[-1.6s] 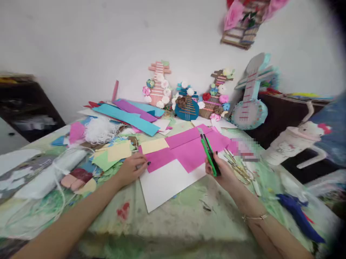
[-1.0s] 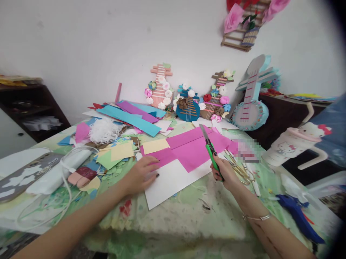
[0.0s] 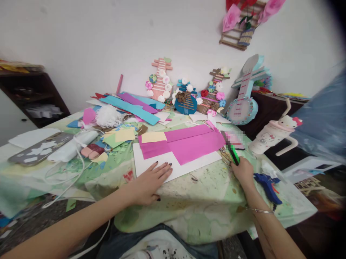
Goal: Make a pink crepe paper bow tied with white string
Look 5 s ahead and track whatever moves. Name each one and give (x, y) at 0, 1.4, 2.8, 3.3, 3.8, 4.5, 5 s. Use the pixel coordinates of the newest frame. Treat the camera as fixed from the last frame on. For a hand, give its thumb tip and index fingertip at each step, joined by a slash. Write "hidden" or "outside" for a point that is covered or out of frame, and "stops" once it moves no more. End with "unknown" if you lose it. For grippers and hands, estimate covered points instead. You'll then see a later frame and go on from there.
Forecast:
green and black utility knife: (231, 150) (196, 154) (189, 155) (188, 155) (190, 156) (191, 159) (188, 159)
white board: (176, 157) (177, 169) stops
large pink crepe paper sheet: (188, 144) (191, 151) stops
small pink crepe paper piece: (155, 149) (156, 155) (157, 158) stops
left hand: (159, 199)/(174, 172) (160, 149)/(164, 146) (158, 149)/(161, 146) (157, 151)/(168, 156) stops
right hand: (233, 162)/(235, 162) (203, 160)/(200, 155) (196, 156)/(191, 151) (198, 154)/(189, 150) (201, 155)/(191, 152) (202, 160)/(193, 155) (199, 159)/(190, 154)

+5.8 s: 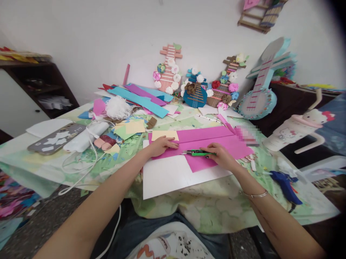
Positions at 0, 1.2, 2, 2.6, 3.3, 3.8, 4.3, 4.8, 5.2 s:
green and black utility knife: (196, 153) (192, 153) (192, 151) (192, 153) (193, 153) (189, 152) (189, 154) stops
right hand: (209, 154)/(199, 149) (204, 154)/(194, 149) (202, 152)/(193, 147) (203, 153)/(193, 148) (204, 153)/(194, 148) (199, 152)/(189, 147) (201, 154)/(191, 150) (197, 154)/(187, 149) (200, 156)/(189, 151)

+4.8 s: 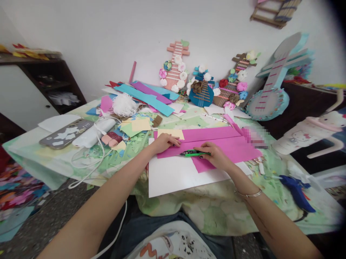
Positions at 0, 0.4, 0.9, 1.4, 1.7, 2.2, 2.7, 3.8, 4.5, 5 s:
green and black utility knife: (191, 153) (193, 154) (188, 154) (190, 156) (185, 155) (189, 157) (182, 156) (180, 160) (183, 171) (223, 158)
left hand: (175, 144)/(180, 147) (175, 144)/(180, 148) (174, 144)/(181, 146) (174, 144)/(180, 147) (173, 144)/(181, 146) (173, 144)/(180, 146) (173, 144)/(180, 146) (174, 146)/(180, 148) (174, 146)/(180, 146) (174, 145)/(175, 137)
right hand: (203, 154)/(193, 148) (206, 156)/(195, 150) (197, 154)/(188, 148) (202, 157)/(192, 151) (196, 156)/(186, 149) (200, 158)/(190, 152) (193, 157)/(183, 150) (191, 164)/(182, 155) (199, 175)/(188, 166) (234, 165)/(229, 157)

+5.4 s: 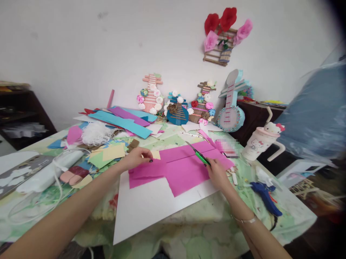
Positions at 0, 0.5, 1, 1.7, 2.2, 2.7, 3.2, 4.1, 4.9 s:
small pink crepe paper piece: (150, 169) (161, 151) (165, 157) (172, 161) (174, 160) (172, 161) (170, 167) (170, 169) (170, 170)
left hand: (152, 159)/(152, 161) (158, 145)/(160, 145) (163, 150)/(161, 151) (160, 167)/(170, 161) (166, 165)/(174, 155) (162, 163)/(168, 165) (164, 170)/(167, 172) (167, 168)/(165, 170) (167, 169)/(167, 169)
right hand: (208, 164)/(205, 159) (183, 159)/(175, 145) (171, 158)/(173, 159) (178, 161)/(179, 151) (180, 157)/(181, 144) (183, 167)/(174, 163) (175, 169)/(172, 172) stops

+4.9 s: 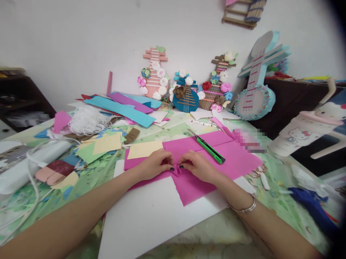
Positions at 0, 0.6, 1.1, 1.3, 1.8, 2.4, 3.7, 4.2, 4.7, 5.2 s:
left hand: (173, 167)/(172, 166) (172, 169)/(172, 174) (174, 166)/(174, 170) (174, 166)/(175, 169) (173, 166)/(173, 166) (174, 168)/(178, 175) (169, 181)/(179, 185) (174, 191)/(182, 180) (170, 185)/(179, 181) (173, 188)/(183, 179)
right hand: (184, 164)/(178, 167) (189, 166)/(184, 172) (188, 165)/(182, 171) (187, 165)/(181, 169) (185, 165)/(180, 168) stops

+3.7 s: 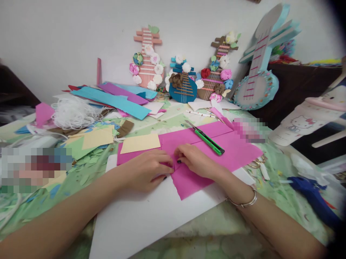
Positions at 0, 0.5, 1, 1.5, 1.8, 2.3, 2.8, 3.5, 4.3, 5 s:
left hand: (165, 175)/(176, 179) (171, 185)/(180, 174) (166, 180)/(176, 175) (170, 182)/(180, 173) (170, 183)/(179, 173) (171, 186)/(180, 173) (172, 188)/(178, 176) (172, 187)/(180, 174) (173, 187)/(176, 179) (169, 160)/(171, 160)
right hand: (183, 158)/(177, 159) (182, 158)/(177, 160) (183, 158)/(177, 159) (182, 157)/(177, 159) (182, 157)/(177, 159) (184, 157)/(179, 157) (182, 164)/(181, 163) (188, 159)/(188, 157) (189, 159)/(187, 157) (183, 163)/(176, 167)

